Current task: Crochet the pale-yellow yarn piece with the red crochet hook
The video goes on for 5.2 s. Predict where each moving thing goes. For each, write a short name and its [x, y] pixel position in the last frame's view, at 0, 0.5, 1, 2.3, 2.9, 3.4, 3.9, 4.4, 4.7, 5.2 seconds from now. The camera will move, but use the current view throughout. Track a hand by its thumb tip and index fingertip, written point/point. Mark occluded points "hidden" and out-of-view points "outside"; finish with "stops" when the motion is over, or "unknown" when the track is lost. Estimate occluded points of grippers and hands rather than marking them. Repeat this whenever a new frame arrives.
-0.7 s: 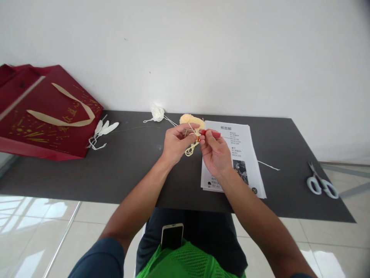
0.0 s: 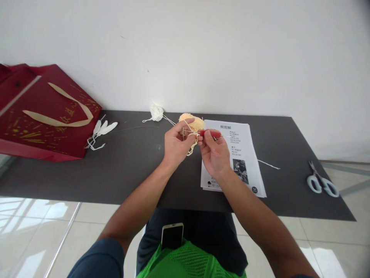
red crochet hook: [210, 134] [218, 134] [221, 136] [219, 136] [225, 133] [223, 131] [213, 133] [213, 133] [213, 133] [211, 140]
left hand: [197, 135]/[194, 120] [195, 135]/[192, 120] [194, 134]/[190, 119] [196, 132]/[194, 121] [195, 137]/[196, 123] [197, 138]/[196, 131] [195, 134]/[192, 130] [195, 132]/[194, 123] [196, 132]/[192, 119] [195, 129]/[190, 117]
right hand: [206, 130]/[206, 131] [213, 131]/[217, 133] [212, 134]/[217, 134] [209, 134]/[214, 133] [214, 132]/[220, 132] [216, 130]/[220, 131] [209, 129]/[209, 130] [209, 129]/[208, 131] [209, 130]/[209, 132] [202, 138]/[204, 134]

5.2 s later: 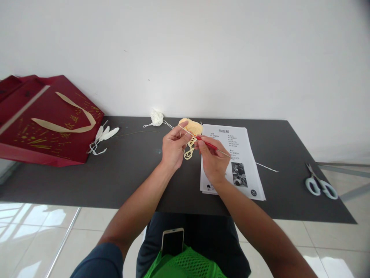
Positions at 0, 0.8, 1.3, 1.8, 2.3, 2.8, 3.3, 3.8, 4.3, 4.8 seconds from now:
red crochet hook: [208, 144] [211, 136] [216, 139] [218, 140] [218, 139] [218, 138] [218, 138] [217, 136] [208, 137] [206, 138]
left hand: [193, 134]/[188, 123] [190, 137]/[188, 124] [190, 138]/[189, 125] [190, 144]/[194, 133] [188, 146]/[192, 140] [189, 145]/[193, 140] [191, 145]/[193, 139] [193, 142]/[194, 137] [196, 141]/[195, 135] [197, 141]/[193, 124]
right hand: [200, 142]/[202, 138] [205, 137]/[208, 135] [207, 138]/[212, 138] [207, 140]/[212, 139] [208, 140]/[215, 138] [211, 138]/[216, 137] [212, 138]/[216, 137] [211, 135]/[215, 136] [205, 134]/[206, 136] [203, 135]/[203, 137]

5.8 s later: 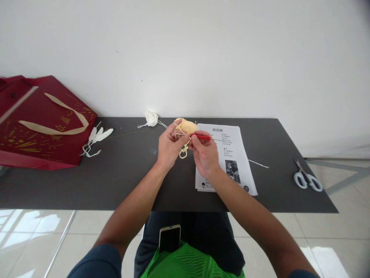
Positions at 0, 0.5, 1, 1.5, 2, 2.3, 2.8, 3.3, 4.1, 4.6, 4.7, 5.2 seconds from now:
red crochet hook: [201, 137] [198, 135] [205, 137] [208, 137] [207, 136] [210, 137] [209, 140] [210, 141] [205, 147] [202, 153] [200, 155] [202, 149]
left hand: [190, 136]/[183, 120] [188, 137]/[182, 122] [188, 137]/[181, 123] [186, 136]/[180, 123] [187, 136]/[180, 123] [186, 137]/[179, 121] [186, 136]/[178, 121] [185, 134]/[177, 124] [183, 134]/[176, 127] [182, 133]/[174, 127] [182, 133]/[174, 126] [183, 133]/[178, 124]
right hand: [192, 136]/[196, 133] [192, 132]/[195, 133] [197, 136]/[201, 135] [201, 134]/[206, 135] [201, 135]/[205, 134] [202, 135]/[208, 135] [200, 138]/[206, 137] [200, 139]/[206, 138] [195, 145]/[195, 143] [193, 148]/[189, 145] [192, 148]/[187, 145] [191, 146]/[189, 142]

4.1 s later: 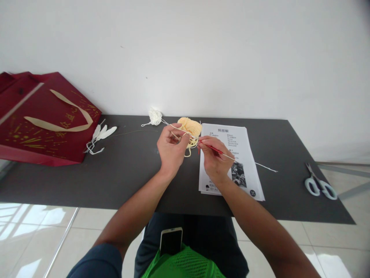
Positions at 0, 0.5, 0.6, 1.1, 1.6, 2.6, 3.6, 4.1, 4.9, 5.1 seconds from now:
red crochet hook: [212, 148] [208, 155] [206, 157] [208, 151] [216, 137] [219, 136] [210, 136] [207, 151] [214, 138] [214, 137]
left hand: [188, 134]/[181, 126] [187, 133]/[179, 126] [187, 132]/[179, 125] [189, 133]/[183, 124] [195, 136]/[188, 123] [191, 141]/[189, 127] [192, 135]/[183, 116] [193, 134]/[183, 116] [195, 138]/[189, 122] [196, 139]/[190, 122]
right hand: [201, 146]/[201, 143] [198, 149]/[194, 146] [197, 149]/[193, 145] [196, 147]/[195, 143] [206, 137]/[212, 135] [208, 136]/[215, 135] [206, 133]/[207, 133] [197, 145]/[196, 139] [204, 138]/[208, 136] [206, 138]/[209, 137]

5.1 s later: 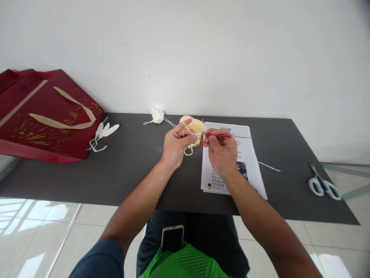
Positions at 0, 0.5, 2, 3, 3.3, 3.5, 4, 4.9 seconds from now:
red crochet hook: [218, 135] [223, 134] [211, 134] [211, 136] [215, 136] [220, 136] [222, 137] [213, 151]
left hand: [199, 137]/[193, 120] [197, 136]/[192, 120] [197, 137]/[195, 127] [199, 137]/[193, 121] [197, 137]/[191, 121] [196, 137]/[191, 121] [195, 136]/[189, 121] [189, 134]/[185, 128]
right hand: [209, 135]/[212, 135] [213, 134]/[217, 134] [207, 133]/[207, 132] [206, 134]/[207, 134] [208, 135]/[212, 134] [211, 136]/[216, 135] [211, 136]/[216, 135] [203, 146]/[204, 144]

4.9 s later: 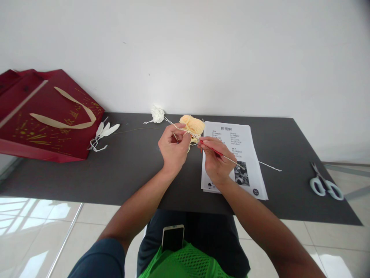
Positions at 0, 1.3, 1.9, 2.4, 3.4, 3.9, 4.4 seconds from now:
red crochet hook: [213, 151] [220, 140] [222, 135] [214, 134] [209, 145] [213, 137] [220, 135]
left hand: [189, 133]/[184, 127] [196, 135]/[189, 120] [194, 139]/[191, 123] [195, 135]/[191, 132] [196, 131]/[188, 117] [197, 134]/[192, 121] [196, 135]/[192, 121]
right hand: [203, 146]/[204, 144] [208, 139]/[211, 138] [212, 135]/[217, 135] [209, 131]/[211, 131] [200, 142]/[199, 135] [205, 136]/[207, 132] [211, 134]/[215, 133]

